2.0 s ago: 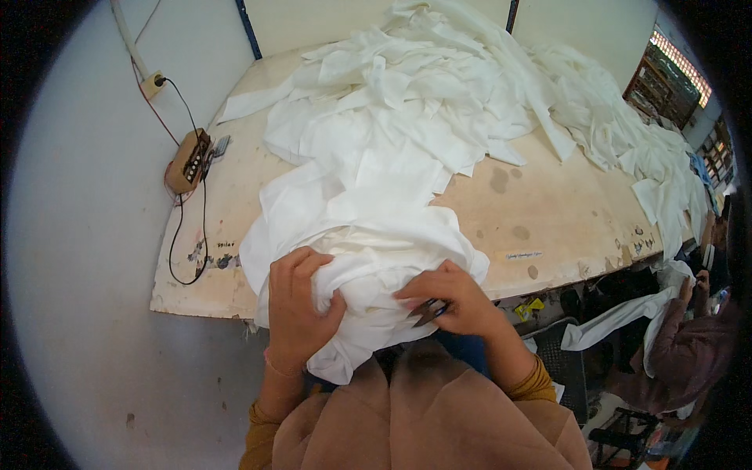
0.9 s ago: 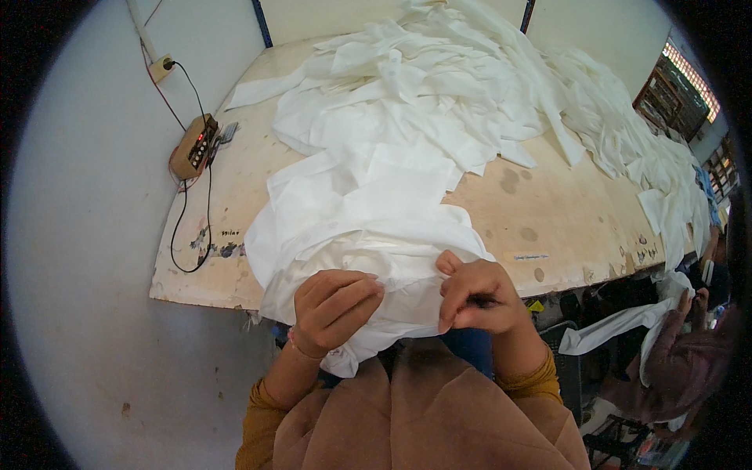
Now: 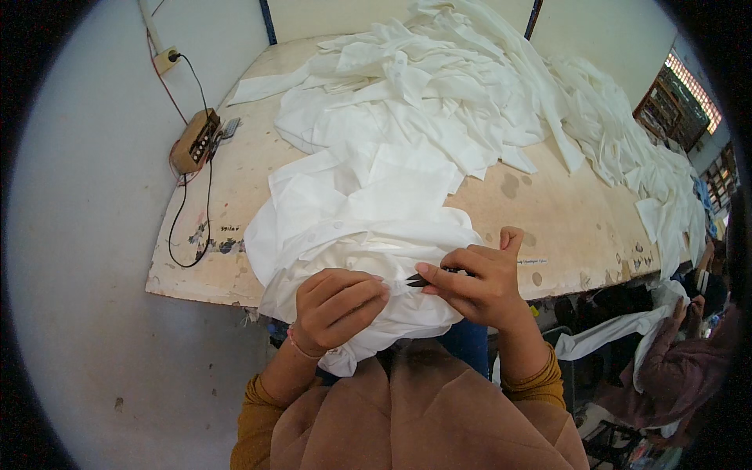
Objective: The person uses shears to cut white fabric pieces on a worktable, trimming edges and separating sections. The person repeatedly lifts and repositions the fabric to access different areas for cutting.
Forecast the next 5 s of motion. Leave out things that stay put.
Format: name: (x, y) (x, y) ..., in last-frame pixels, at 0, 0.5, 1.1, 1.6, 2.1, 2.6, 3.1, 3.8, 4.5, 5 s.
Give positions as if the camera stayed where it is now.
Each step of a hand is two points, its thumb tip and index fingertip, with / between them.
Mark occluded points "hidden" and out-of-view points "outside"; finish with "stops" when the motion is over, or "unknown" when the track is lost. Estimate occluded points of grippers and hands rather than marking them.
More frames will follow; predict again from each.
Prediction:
small black thread snips: (425, 278) (424, 279) (421, 282) (417, 282) (430, 298) (446, 276) (443, 309) (494, 227) (527, 279) (489, 303)
left hand: (380, 301)/(382, 296) (381, 302)/(381, 297) (381, 300)/(381, 300) (384, 303)/(380, 301) (381, 305)/(381, 301) (383, 286)/(379, 285) (371, 257)/(358, 237) (368, 259)/(369, 241) (329, 213)/(347, 207) (330, 214)/(349, 209)
right hand: (423, 294)/(418, 270) (423, 292)/(415, 269) (421, 293)/(411, 274) (417, 294)/(408, 280) (412, 300)/(403, 281) (428, 286)/(430, 267) (422, 309)/(422, 303) (460, 220)/(462, 216) (476, 273)/(481, 266) (421, 308)/(433, 305)

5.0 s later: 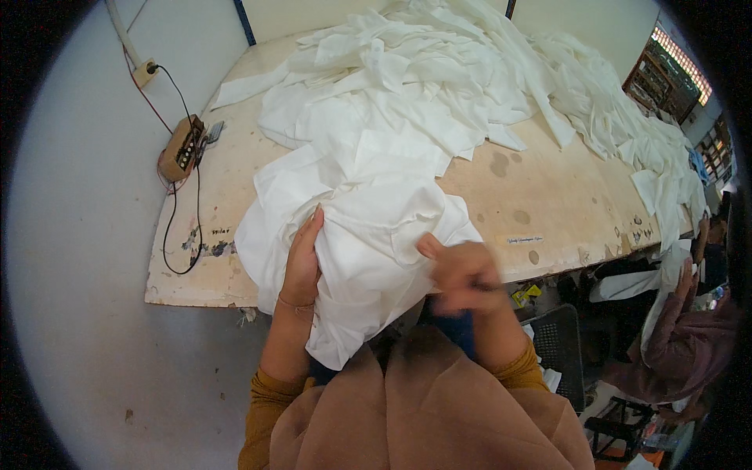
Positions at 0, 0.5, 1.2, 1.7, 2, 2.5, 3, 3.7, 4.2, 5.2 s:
small black thread snips: (482, 286) (448, 267) (549, 250) (436, 267) (457, 233) (494, 270) (561, 293) (451, 302) (448, 310) (500, 347)
white long-sleeved garment: (360, 249) (360, 249) (359, 247) (355, 238) (361, 223) (359, 226) (356, 227) (355, 233) (353, 232) (341, 241)
left hand: (316, 208)/(337, 201) (313, 210)/(332, 202) (306, 214)/(329, 202) (306, 262)/(282, 221) (417, 303)/(405, 236) (400, 254)/(394, 262) (402, 254)/(397, 259) (381, 302)/(395, 289) (385, 311)/(389, 302) (356, 248)/(350, 224)
right hand: (412, 295)/(425, 291) (415, 259)/(418, 251) (516, 239)/(507, 229) (406, 273)/(411, 258) (419, 237)/(415, 237) (449, 278)/(446, 257) (529, 338)/(521, 326) (439, 304)/(430, 284) (435, 292)/(439, 282) (491, 362)/(481, 337)

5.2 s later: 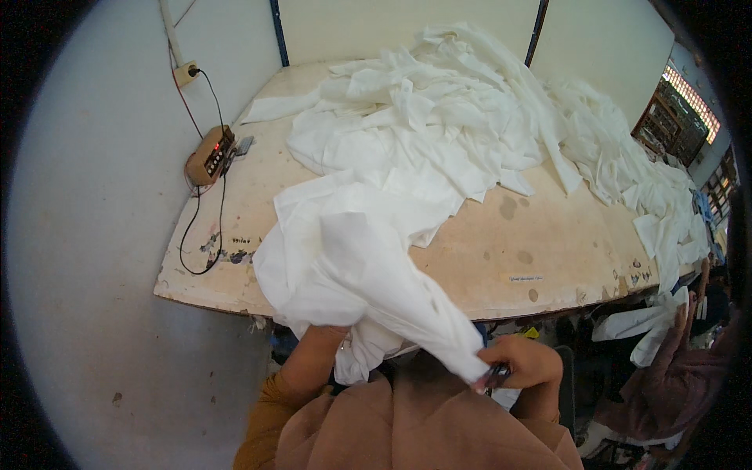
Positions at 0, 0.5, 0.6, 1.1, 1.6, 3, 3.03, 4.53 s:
small black thread snips: (496, 375) (613, 321) hidden hidden hidden (500, 150) (500, 139) (436, 266)
white long-sleeved garment: (355, 266) (429, 284) (495, 290) (630, 411) hidden hidden hidden hidden
white long-sleeved garment: hidden hidden hidden hidden hidden (487, 215) (487, 211) (446, 147)
pile of white garments: (411, 120) (411, 120) (411, 120) (411, 120) (411, 120) (384, 146) (385, 142) (329, 125)
left hand: (367, 274)/(364, 251) (462, 409)/(491, 389) (446, 424)/(478, 411) (358, 276)/(361, 259) (359, 278)/(343, 242) (457, 276)/(452, 229) (454, 271)/(451, 230) (366, 185)/(340, 152)
right hand: (486, 388)/(478, 364) (601, 316)/(608, 301) (652, 337)/(655, 330) unknown

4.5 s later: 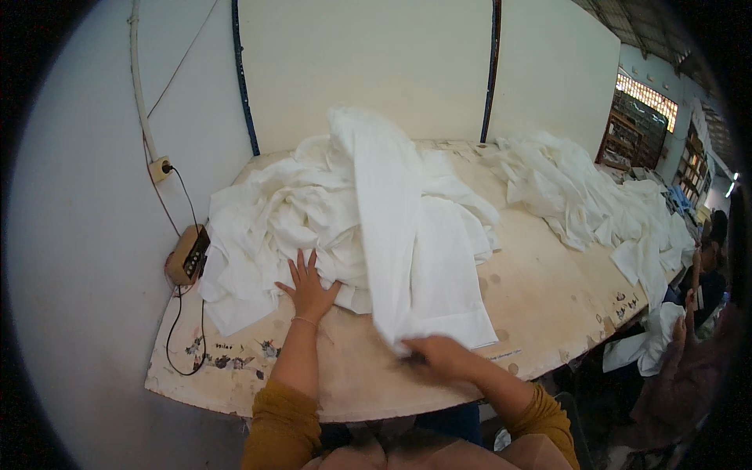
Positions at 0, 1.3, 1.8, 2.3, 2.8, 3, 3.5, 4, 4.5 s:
small black thread snips: (414, 358) hidden hidden hidden (472, 387) (462, 390) (442, 410) (420, 439) (421, 435)
white long-sleeved garment: (411, 241) (590, 352) (580, 347) (405, 165) (397, 269) (393, 280) (399, 286) (412, 297) (414, 303)
pile of white garments: (300, 223) (290, 248) stops
left hand: (339, 284)/(311, 253) (491, 377)/(475, 303) (415, 380)/(431, 363) (320, 226)/(335, 224) (322, 395)/(294, 362) (317, 406)/(291, 372) (366, 414)/(367, 400) (334, 424)/(324, 428) (361, 429)/(364, 426)
right hand: (415, 365)/(402, 342) (515, 404)/(512, 368) (541, 248)/(532, 225) (473, 151)/(493, 116) (471, 399)/(466, 376) (450, 398)/(452, 379) (424, 415)/(424, 398) (399, 433)/(400, 419) (403, 445)/(403, 418)

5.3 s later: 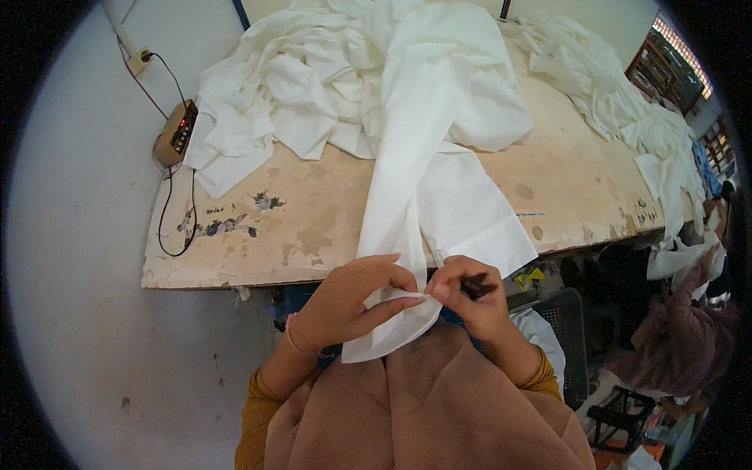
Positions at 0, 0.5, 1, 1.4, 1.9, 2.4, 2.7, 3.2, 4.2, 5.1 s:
small black thread snips: (475, 286) (436, 279) (434, 280) (433, 279) (464, 274) (451, 285) (459, 262) (460, 258) (470, 250) (459, 262)
left hand: (411, 304)/(408, 290) (412, 290)/(407, 280) (413, 290)/(407, 279) (412, 290)/(406, 276) (405, 276)/(408, 265) (408, 272)/(414, 271) (405, 270)/(411, 269) (405, 269)/(413, 268) (354, 250)/(376, 241) (383, 252)/(378, 217)
right hand: (431, 294)/(426, 284) (444, 282)/(437, 285) (440, 279)/(438, 287) (439, 279)/(433, 286) (436, 275)/(433, 275) (437, 273)/(434, 258) (449, 267)/(452, 252) (438, 273)/(447, 260) (454, 247)/(438, 252) (415, 266)/(429, 233)

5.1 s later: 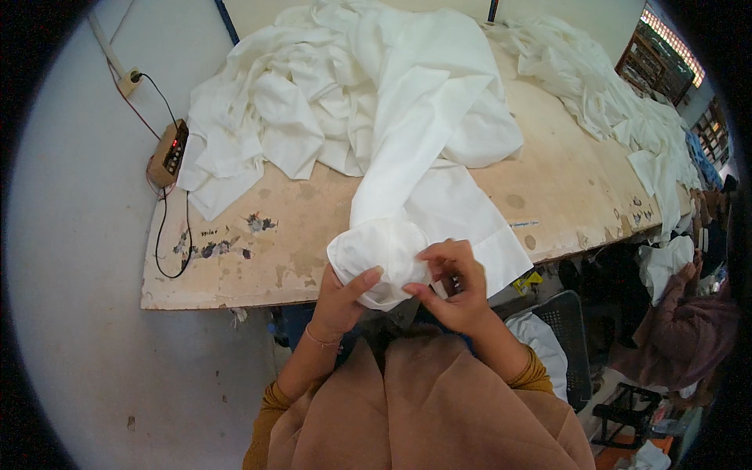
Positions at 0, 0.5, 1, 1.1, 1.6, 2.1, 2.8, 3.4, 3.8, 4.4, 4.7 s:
small black thread snips: (450, 278) (444, 272) (427, 273) (424, 273) (460, 279) (478, 262) (445, 266) (449, 290) (437, 262) (458, 270) (407, 364)
left hand: (375, 271)/(368, 235) (391, 283)/(384, 248) (391, 283)/(383, 248) (393, 284)/(384, 249) (383, 282)/(375, 246) (364, 291)/(368, 244) (325, 260)/(362, 234) (324, 259)/(357, 230) (314, 272)/(348, 240) (376, 329)/(369, 328) (245, 269)/(228, 264)
right hand: (407, 284)/(420, 251) (406, 283)/(403, 261) (421, 281)/(424, 267) (420, 281)/(424, 269) (442, 295)/(440, 287) (432, 263)/(437, 258) (433, 256)/(406, 262) (411, 281)/(417, 270) (428, 266)/(413, 261) (428, 271)/(441, 264) (403, 349)/(396, 335)

